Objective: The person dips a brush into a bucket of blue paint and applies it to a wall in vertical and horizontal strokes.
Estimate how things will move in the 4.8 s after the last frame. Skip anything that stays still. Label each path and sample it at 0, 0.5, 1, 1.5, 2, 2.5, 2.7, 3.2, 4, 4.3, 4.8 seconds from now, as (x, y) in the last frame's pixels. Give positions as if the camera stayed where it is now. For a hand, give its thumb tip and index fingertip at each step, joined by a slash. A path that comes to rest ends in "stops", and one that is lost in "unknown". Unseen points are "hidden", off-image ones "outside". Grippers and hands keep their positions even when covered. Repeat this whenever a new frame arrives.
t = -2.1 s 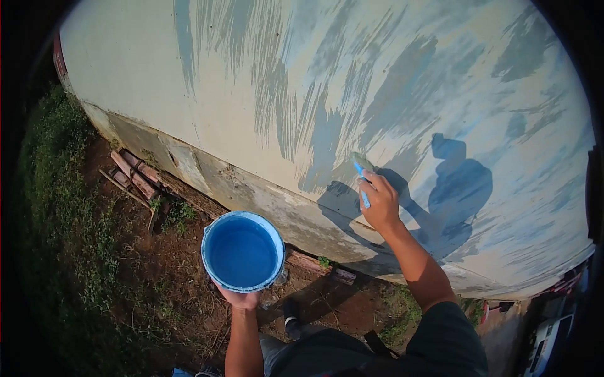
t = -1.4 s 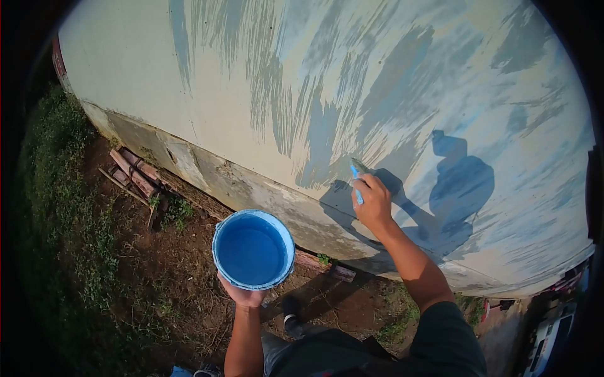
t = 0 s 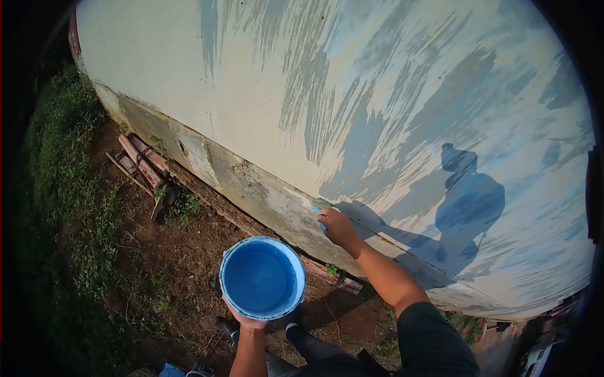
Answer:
blue paint bucket: (262, 278) (269, 260) (263, 252) (248, 258) (244, 228) (205, 207) (192, 204) (175, 196) (171, 197) (175, 198) (186, 187)
blue-handled paintbrush: (320, 213) (320, 198) (337, 160) (315, 182) (352, 125) (208, 178) (186, 184) (148, 183) (170, 192) (193, 180) (227, 159)
left hand: (228, 285)/(245, 270) (233, 268)/(253, 251) (225, 260)/(245, 242) (214, 266)/(231, 250) (196, 243)/(225, 218) (145, 208)/(178, 185) (136, 203)/(168, 181) (133, 199)/(161, 183) (134, 202)/(159, 187) (138, 210)/(161, 195) (142, 204)/(172, 185)
right hand: (325, 224)/(318, 219) (324, 209)/(319, 202) (331, 181)/(329, 178) (318, 194)/(314, 189) (361, 135)/(368, 108) (206, 181)/(216, 168) (183, 187)/(189, 173) (147, 187)/(155, 176) (176, 187)/(185, 179) (215, 168)/(217, 169) (249, 149)/(243, 154)

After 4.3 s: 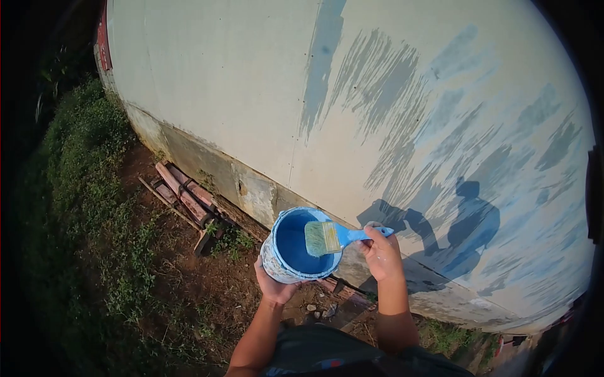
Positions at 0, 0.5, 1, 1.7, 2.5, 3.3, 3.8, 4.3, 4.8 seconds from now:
blue paint bucket: (302, 245) (312, 236) (319, 223) (296, 235) (280, 239) (285, 223) (282, 227) hidden hidden
blue-handled paintbrush: (346, 236) (357, 219) (368, 131) (331, 166) (348, 157) (361, 162) (368, 149) (326, 210) (350, 204)
left hand: (259, 254)/(288, 242) (270, 250)/(298, 235) (277, 232)/(301, 217) (255, 236)/(280, 225) (245, 240)/(266, 229) (256, 228)/(278, 218) (254, 228)/(274, 219) unknown
right hand: (369, 229)/(367, 229) (373, 212)/(368, 215) (371, 134)/(373, 131) (332, 172)/(333, 166) (349, 161)/(351, 156) (358, 173)/(355, 166) (366, 161)/(362, 151) (326, 220)/(323, 215) (347, 215)/(345, 211)

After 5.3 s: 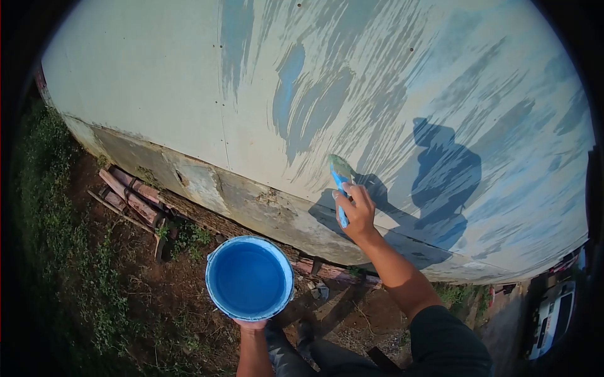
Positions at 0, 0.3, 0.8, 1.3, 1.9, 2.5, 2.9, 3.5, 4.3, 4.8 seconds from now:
blue paint bucket: hidden (261, 285) (262, 292) (260, 291) (246, 286) (226, 252) (228, 229) (229, 219) (214, 217) (207, 220)
blue-handled paintbrush: (341, 186) (327, 211) (353, 194) (332, 199) (301, 200) (281, 140) (241, 215) (257, 218) (223, 220) (212, 214)
right hand: (336, 204)/(332, 195) (335, 219)/(329, 214) (350, 209)/(345, 204) (334, 212)/(330, 206) (306, 205)/(301, 198) (281, 154)/(293, 132) (235, 225)/(240, 210) (248, 234)/(250, 215) (237, 241)/(221, 232) (218, 223)/(219, 207)

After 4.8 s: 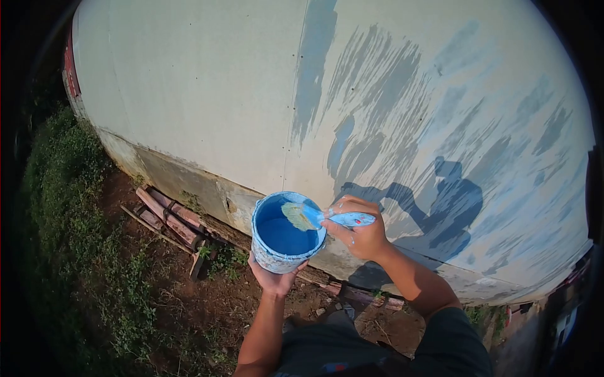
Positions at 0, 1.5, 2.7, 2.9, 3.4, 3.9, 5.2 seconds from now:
blue paint bucket: (288, 232) (264, 242) (271, 240) (268, 237) (272, 251) (262, 264) (248, 265)
blue-handled paintbrush: (324, 218) (322, 131) (337, 171) (375, 125) (308, 194) (300, 207) (302, 159)
left hand: (252, 246)/(280, 228) (229, 258)/(248, 240) (235, 251)/(254, 234) (235, 250)/(254, 232) (238, 259)/(254, 244) (235, 270)/(247, 256) (226, 279)/(236, 263)
right hand: (325, 222)/(329, 213) (323, 139)/(323, 133) (337, 177)/(337, 170) (365, 137)/(369, 131) (310, 199)/(308, 195) (303, 207)/(300, 203) (298, 172)/(294, 168)

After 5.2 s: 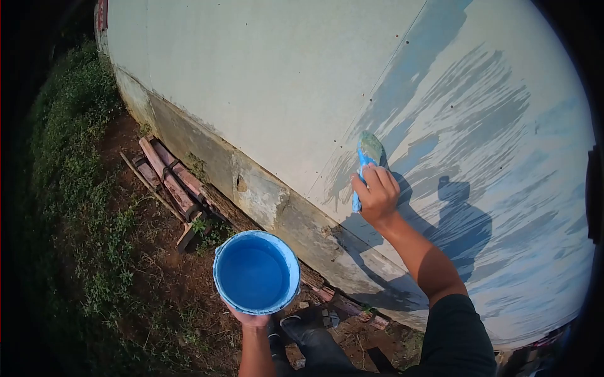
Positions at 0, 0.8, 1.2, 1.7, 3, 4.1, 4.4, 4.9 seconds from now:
blue paint bucket: (257, 272) (258, 272) (271, 279) (290, 272) (255, 234) (295, 231) (314, 253) (326, 265)
blue-handled paintbrush: (365, 167) (394, 186) (340, 233) (416, 196) (332, 209) (362, 236) (370, 257) (401, 222)
left hand: (226, 285)/(242, 268) (226, 283)/(245, 267) (237, 283)/(257, 267) (245, 277)/(272, 260) (199, 272)/(221, 230) (242, 240)/(275, 224) (266, 258)/(297, 244) (285, 281)/(304, 259)
right hand: (355, 181)/(353, 176) (383, 201)/(383, 196) (338, 243)/(338, 242) (410, 209)/(413, 202) (337, 202)/(337, 197) (360, 254)/(370, 247) (370, 271)/(380, 264) (408, 229)/(411, 225)

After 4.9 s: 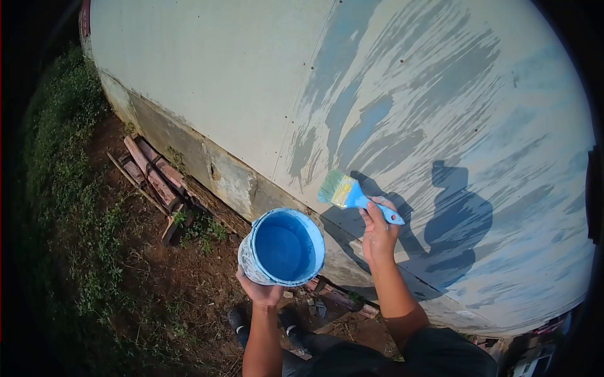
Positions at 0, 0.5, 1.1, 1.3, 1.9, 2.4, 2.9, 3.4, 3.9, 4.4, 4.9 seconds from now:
blue paint bucket: (282, 247) (246, 278) (234, 283) (237, 283) (252, 282) (258, 281) (260, 280) (263, 281) (263, 284) stops
blue-handled paintbrush: (359, 198) (332, 196) (317, 208) (318, 205) (337, 215) (362, 215) (392, 206) (403, 196) (346, 216) (331, 217) (319, 207)
left hand: (238, 263)/(259, 241) (211, 295)/(225, 273) (200, 299)/(215, 280) (202, 298)/(217, 280) (215, 295)/(231, 277) (219, 294)/(237, 275) (227, 293)/(244, 275) (232, 296)/(249, 277) (225, 298)/(244, 279) (227, 298)/(244, 279) (226, 293)/(242, 277)
right hand: (367, 205)/(372, 202) (328, 207)/(330, 201) (317, 214)/(317, 209) (319, 211)/(319, 205) (332, 224)/(333, 220) (355, 223)/(358, 220) (385, 216)/(389, 212) (396, 204)/(401, 200) (347, 223)/(347, 217) (333, 222)/(330, 216) (320, 214)/(318, 207)

